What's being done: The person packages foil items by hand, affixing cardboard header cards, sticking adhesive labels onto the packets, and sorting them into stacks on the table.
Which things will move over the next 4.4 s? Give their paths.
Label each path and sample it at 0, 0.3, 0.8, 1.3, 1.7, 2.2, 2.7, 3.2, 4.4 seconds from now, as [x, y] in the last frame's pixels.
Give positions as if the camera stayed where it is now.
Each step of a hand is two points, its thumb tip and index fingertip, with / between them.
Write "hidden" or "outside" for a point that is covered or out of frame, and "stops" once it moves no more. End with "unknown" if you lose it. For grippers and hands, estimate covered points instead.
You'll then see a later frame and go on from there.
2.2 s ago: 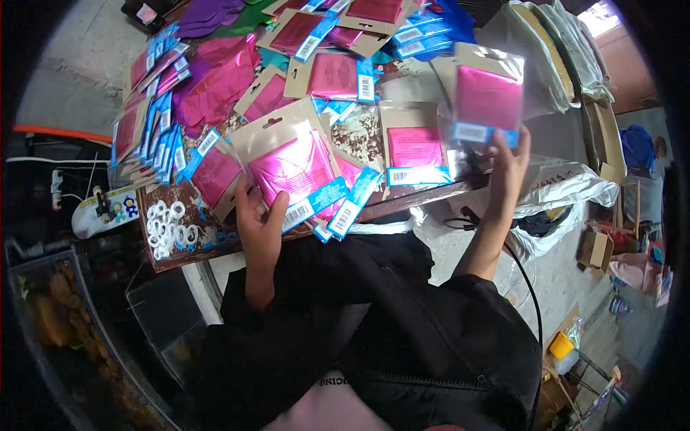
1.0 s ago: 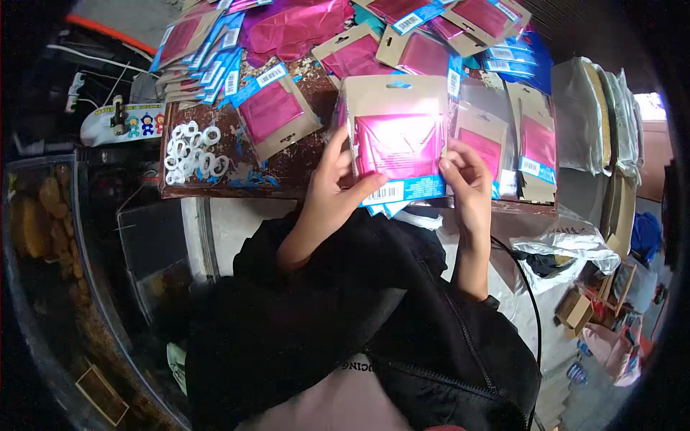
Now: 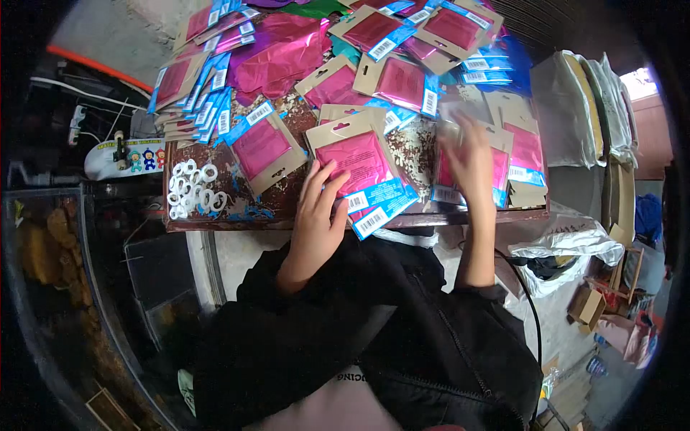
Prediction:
pink foil packet with header card: [399, 83] [399, 86] [497, 136] [469, 143] [462, 130] stops
pink foil packet with header card: [455, 27] [455, 27] [455, 27] [455, 27] [456, 27] [346, 49] [349, 78] [344, 65] [322, 58]
pink foil packet with header card: hidden hidden hidden hidden hidden [432, 23] [432, 23] [448, 8] [378, 67]
left hand: [345, 206]/[348, 177] [348, 206]/[353, 183] [347, 191]/[353, 175] [332, 54]/[333, 37] [336, 63]/[334, 45] [333, 56]/[338, 45] [332, 76]/[326, 73] [332, 70]/[312, 53] [357, 79]/[353, 66]
right hand: [450, 138]/[453, 119] [430, 131]/[423, 111] [507, 176]/[511, 172] [454, 117]/[462, 101] [476, 51]/[486, 51] [403, 60]/[397, 44] [467, 53]/[464, 58] [489, 48]/[491, 44] [416, 60]/[412, 55]

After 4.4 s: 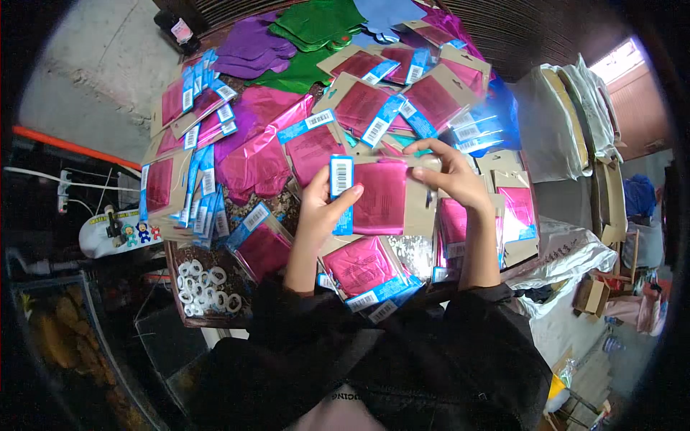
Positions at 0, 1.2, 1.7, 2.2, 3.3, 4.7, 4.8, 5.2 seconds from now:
pink foil packet with header card: [315, 151] [315, 151] [315, 151] [315, 151] [315, 151] [291, 216] [253, 207] [147, 177]
pink foil packet with header card: [383, 197] [513, 193] [291, 185] [166, 153] [165, 150] [165, 150] [165, 150] hidden
pink foil packet with header card: [361, 106] [361, 106] [361, 106] [361, 106] [392, 71] hidden hidden hidden
left hand: [357, 191]/[351, 175] [361, 188]/[363, 170] [279, 209]/[256, 170] [159, 164]/[143, 169] [309, 244]/[313, 221] [260, 245]/[257, 227] [221, 245]/[215, 231] [124, 207]/[96, 214]
right hand: [418, 172]/[412, 161] [534, 219]/[537, 206] [410, 227]/[409, 206] [454, 147]/[451, 138] [427, 111]/[434, 94] [380, 107]/[383, 91] [386, 85]/[390, 58] [393, 82]/[395, 77]

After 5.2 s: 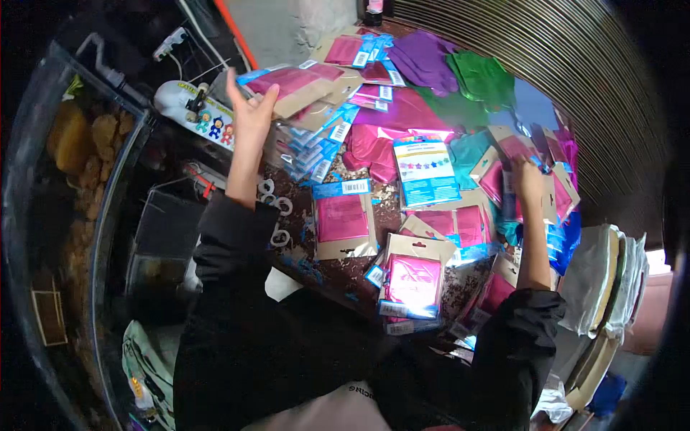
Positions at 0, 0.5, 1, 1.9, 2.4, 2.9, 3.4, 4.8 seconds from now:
pink foil packet with header card: [291, 86] [325, 83] [333, 75] [321, 84] stops
pink foil packet with header card: [556, 148] [556, 148] [556, 148] [556, 148] [551, 150] [603, 219] [553, 292] [500, 296]
left hand: [272, 89]/[235, 72] [324, 84]/[302, 77] [323, 83]/[306, 79] [358, 266]/[359, 245] [347, 298]/[352, 273] [361, 295]/[361, 266] [320, 345]/[305, 338] [412, 295]/[411, 263]
right hand: [515, 166]/[518, 163] [507, 177]/[509, 174] [497, 188]/[503, 185] [584, 171]/[583, 175] [563, 156]/[562, 159] [600, 250]/[599, 239] [534, 338]/[537, 326] [555, 211]/[561, 217]

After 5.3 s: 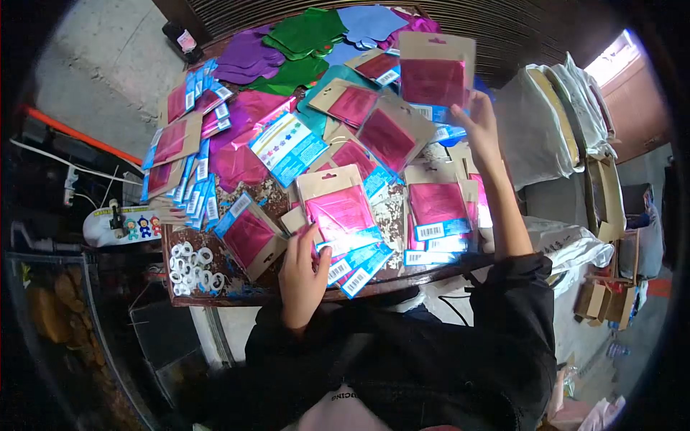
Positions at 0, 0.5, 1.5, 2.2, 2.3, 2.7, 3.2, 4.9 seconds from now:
pink foil packet with header card: [436, 78] [438, 109] [330, 237] [334, 239] [332, 242] [344, 245] [297, 271] [334, 289]
pink foil packet with header card: hidden hidden [417, 80] [448, 86] [454, 87] [396, 203] [456, 200] [360, 199]
left hand: [329, 253]/[317, 228] [328, 269]/[317, 246] [300, 259]/[271, 238] [324, 277]/[304, 252] [329, 274]/[310, 248] [334, 266]/[331, 233] [247, 283]/[269, 258] [308, 293]/[305, 256]
right hand: [454, 108]/[464, 95] [462, 159]/[474, 137] [432, 85]/[435, 84] [480, 119]/[483, 107] [486, 124]/[486, 111] [415, 197]/[405, 183] [455, 218]/[448, 210] [391, 239]/[384, 224]

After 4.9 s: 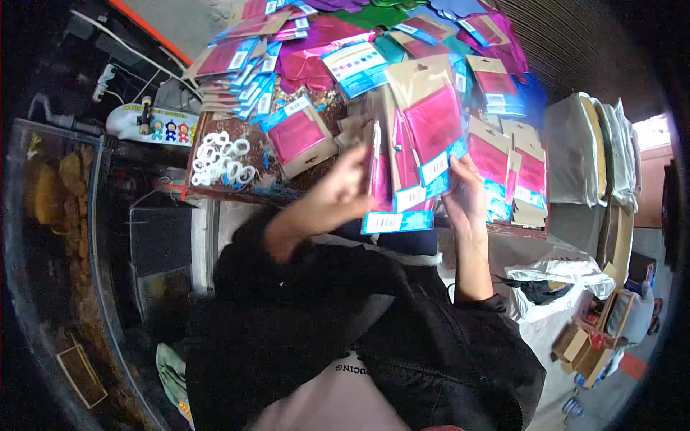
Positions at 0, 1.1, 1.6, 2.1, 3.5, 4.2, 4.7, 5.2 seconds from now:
pink foil packet with header card: [392, 183] [364, 176] [364, 168] [247, 145] [223, 59] stops
pink foil packet with header card: [431, 116] [503, 135] [496, 138] [499, 141] [474, 138] [514, 159] [485, 163] [485, 163]
pink foil packet with header card: [401, 156] [476, 144] [459, 144] [465, 144] [426, 137] [404, 141] [377, 135] [408, 109]
left hand: [362, 184]/[371, 144] [333, 193]/[337, 169] [314, 179]/[336, 160] [230, 166]/[227, 146] [387, 147]/[400, 112] [377, 174]/[372, 139] [369, 150]/[358, 127] [399, 117]/[389, 102]
right hand: [451, 161]/[447, 146] [504, 181]/[501, 171] [499, 182]/[497, 172] [500, 181]/[500, 176] [486, 175]/[492, 163] [498, 198]/[502, 188] [517, 134]/[524, 124] [519, 101]/[532, 98]

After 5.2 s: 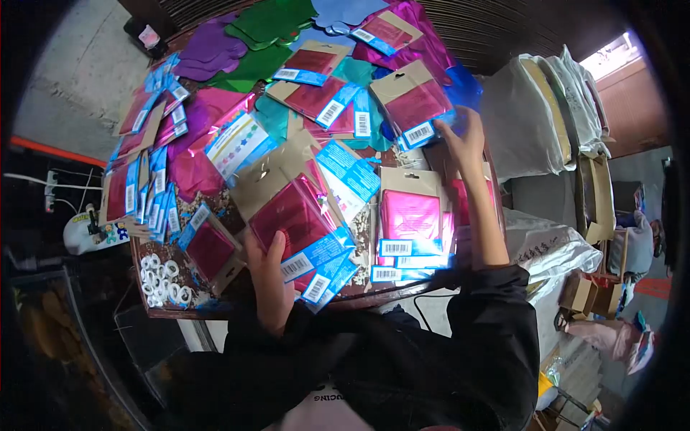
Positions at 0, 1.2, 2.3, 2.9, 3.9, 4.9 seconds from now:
pink foil packet with header card: [289, 215] [296, 158] [279, 238] [287, 255] [161, 317] [177, 315]
pink foil packet with header card: [412, 102] [489, 155] [519, 165] [361, 233] [160, 314] hidden
pink foil packet with header card: hidden [412, 113] [412, 113] [412, 113] [277, 67] [169, 296]
left hand: [278, 236]/[268, 212] [273, 176]/[262, 148] [259, 262]/[248, 232] [323, 273]/[314, 246] [166, 340]/[165, 328] [180, 329]/[175, 309]
right hand: [442, 120]/[459, 109] [517, 179]/[517, 172] [526, 192]/[519, 188] [397, 256]/[404, 239] [330, 53]/[322, 34] [180, 302]/[168, 268]

